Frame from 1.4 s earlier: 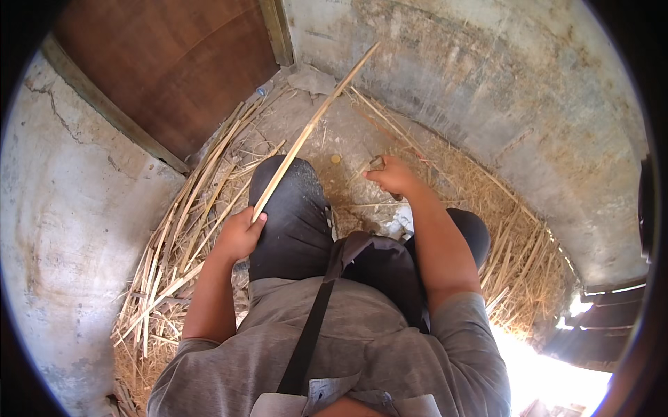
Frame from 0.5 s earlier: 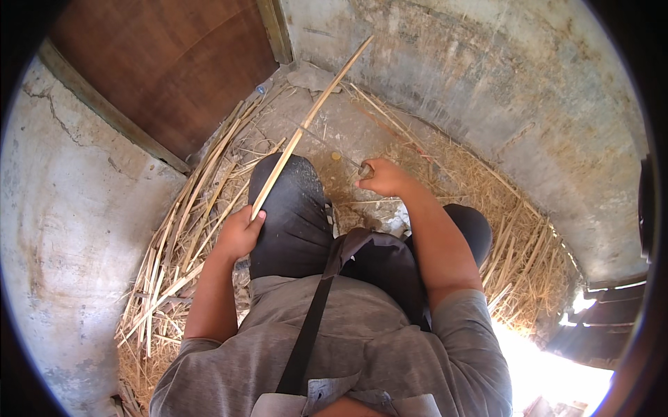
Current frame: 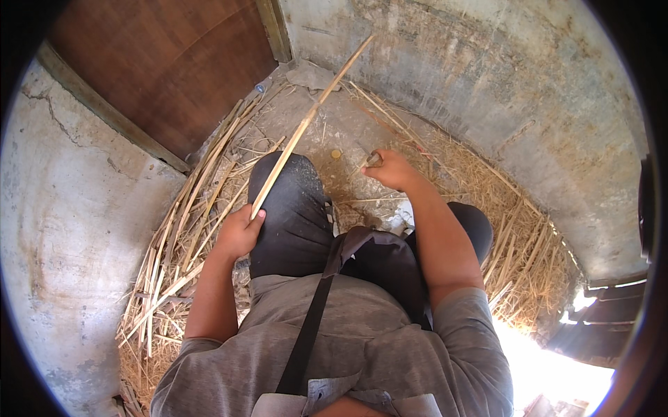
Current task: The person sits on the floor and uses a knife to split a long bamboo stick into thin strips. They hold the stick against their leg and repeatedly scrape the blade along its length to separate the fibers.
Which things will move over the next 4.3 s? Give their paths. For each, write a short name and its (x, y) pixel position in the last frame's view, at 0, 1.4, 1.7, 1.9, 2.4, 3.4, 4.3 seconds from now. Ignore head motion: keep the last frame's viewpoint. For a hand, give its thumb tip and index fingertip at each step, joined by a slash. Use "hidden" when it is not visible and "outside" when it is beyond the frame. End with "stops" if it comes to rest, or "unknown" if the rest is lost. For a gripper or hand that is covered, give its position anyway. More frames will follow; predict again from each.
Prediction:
long knife: (353, 144) (342, 138) (335, 142) (337, 141) (336, 142) (378, 131) (341, 155)
right hand: (362, 172)/(372, 161) (361, 175)/(369, 162) (359, 179)/(365, 163) (361, 178)/(369, 162) (360, 177)/(368, 162) (383, 166)/(393, 156) (361, 180)/(370, 168)

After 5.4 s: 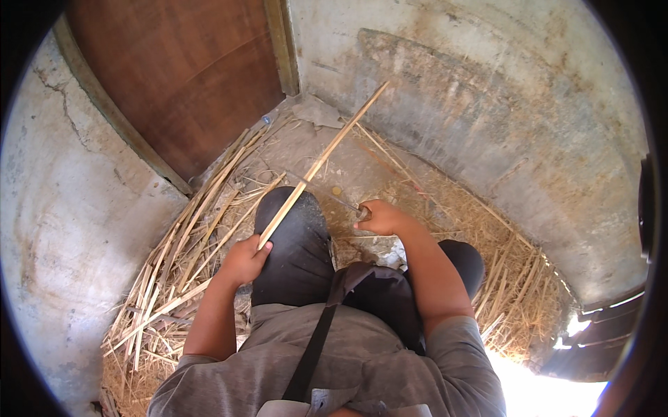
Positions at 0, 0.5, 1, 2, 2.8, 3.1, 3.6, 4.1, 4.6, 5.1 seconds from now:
long knife: (331, 195) (359, 186) (378, 173) (341, 199) (358, 186) (377, 170) (373, 167) (364, 172) (371, 176) (352, 188)
right hand: (358, 225)/(367, 211) (367, 216)/(375, 205) (374, 205)/(386, 201) (357, 227)/(364, 215) (368, 212)/(376, 196) (379, 208)/(387, 198) (373, 206)/(382, 197) (377, 207)/(383, 196) (375, 207)/(383, 200) (366, 216)/(373, 203)

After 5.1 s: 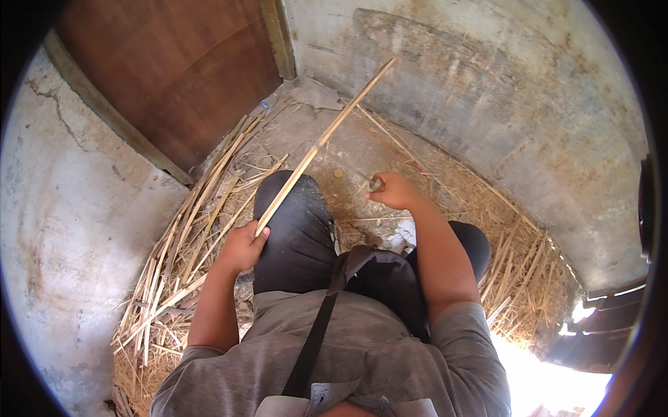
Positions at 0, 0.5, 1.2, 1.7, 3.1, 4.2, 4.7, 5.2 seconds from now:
long knife: (352, 170) (327, 183) (327, 180) (348, 173) (343, 167) (357, 167) (320, 185) (343, 180)
right hand: (367, 198)/(374, 185) (358, 208)/(364, 196) (358, 209)/(364, 195) (361, 204)/(369, 190) (361, 202)/(368, 190) (366, 196)/(374, 185) (356, 208)/(363, 194) (360, 205)/(368, 193)

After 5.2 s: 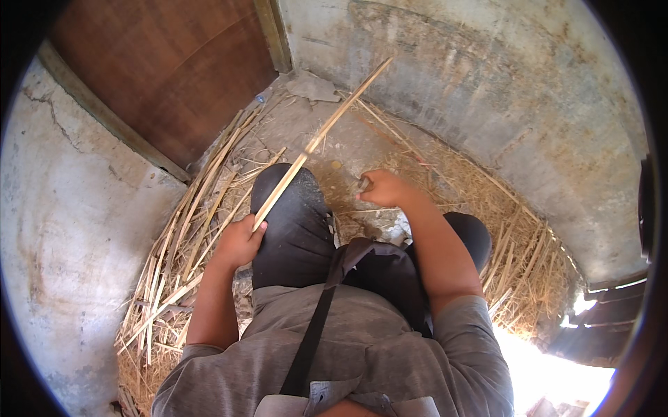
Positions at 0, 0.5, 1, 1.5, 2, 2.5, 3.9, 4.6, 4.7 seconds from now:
long knife: (340, 172) (371, 153) (360, 157) (318, 174) (367, 152) (354, 157) (377, 151) (372, 152) (367, 152)
right hand: (358, 197)/(366, 184) (371, 181)/(383, 174) (367, 184)/(377, 175) (350, 204)/(356, 188) (369, 179)/(379, 174) (365, 186)/(375, 173) (374, 178)/(386, 170) (371, 180)/(382, 171) (368, 182)/(379, 175)

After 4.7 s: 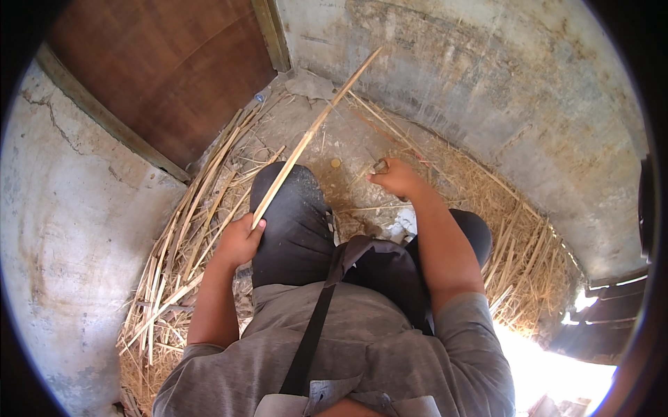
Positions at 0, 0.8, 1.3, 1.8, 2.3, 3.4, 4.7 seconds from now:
long knife: (366, 149) (323, 166) (320, 165) (320, 166) (321, 167) (341, 152) (330, 167)
right hand: (368, 179)/(378, 172) (353, 198)/(360, 185) (351, 200)/(359, 187) (351, 200)/(358, 187) (350, 200)/(356, 187) (367, 185)/(375, 173) (362, 190)/(370, 178)

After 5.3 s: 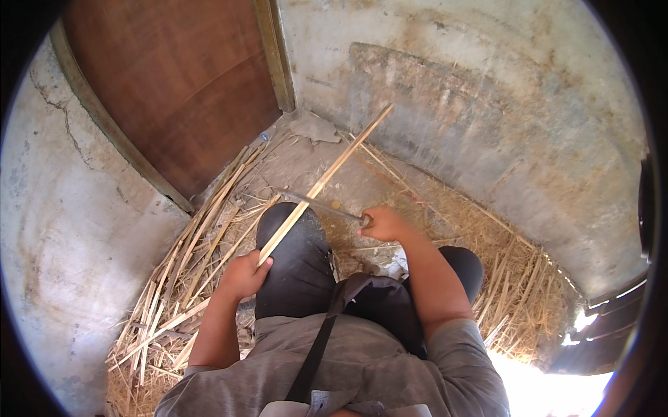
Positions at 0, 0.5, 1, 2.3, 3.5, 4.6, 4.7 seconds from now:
long knife: (330, 207) (330, 206) (356, 196) (352, 188) (337, 194) (320, 213) (339, 198)
right hand: (359, 233)/(367, 222) (357, 235)/(364, 222) (364, 223)/(374, 214) (367, 222)/(376, 209) (357, 230)/(365, 217) (355, 234)/(363, 221) (359, 227)/(368, 216)

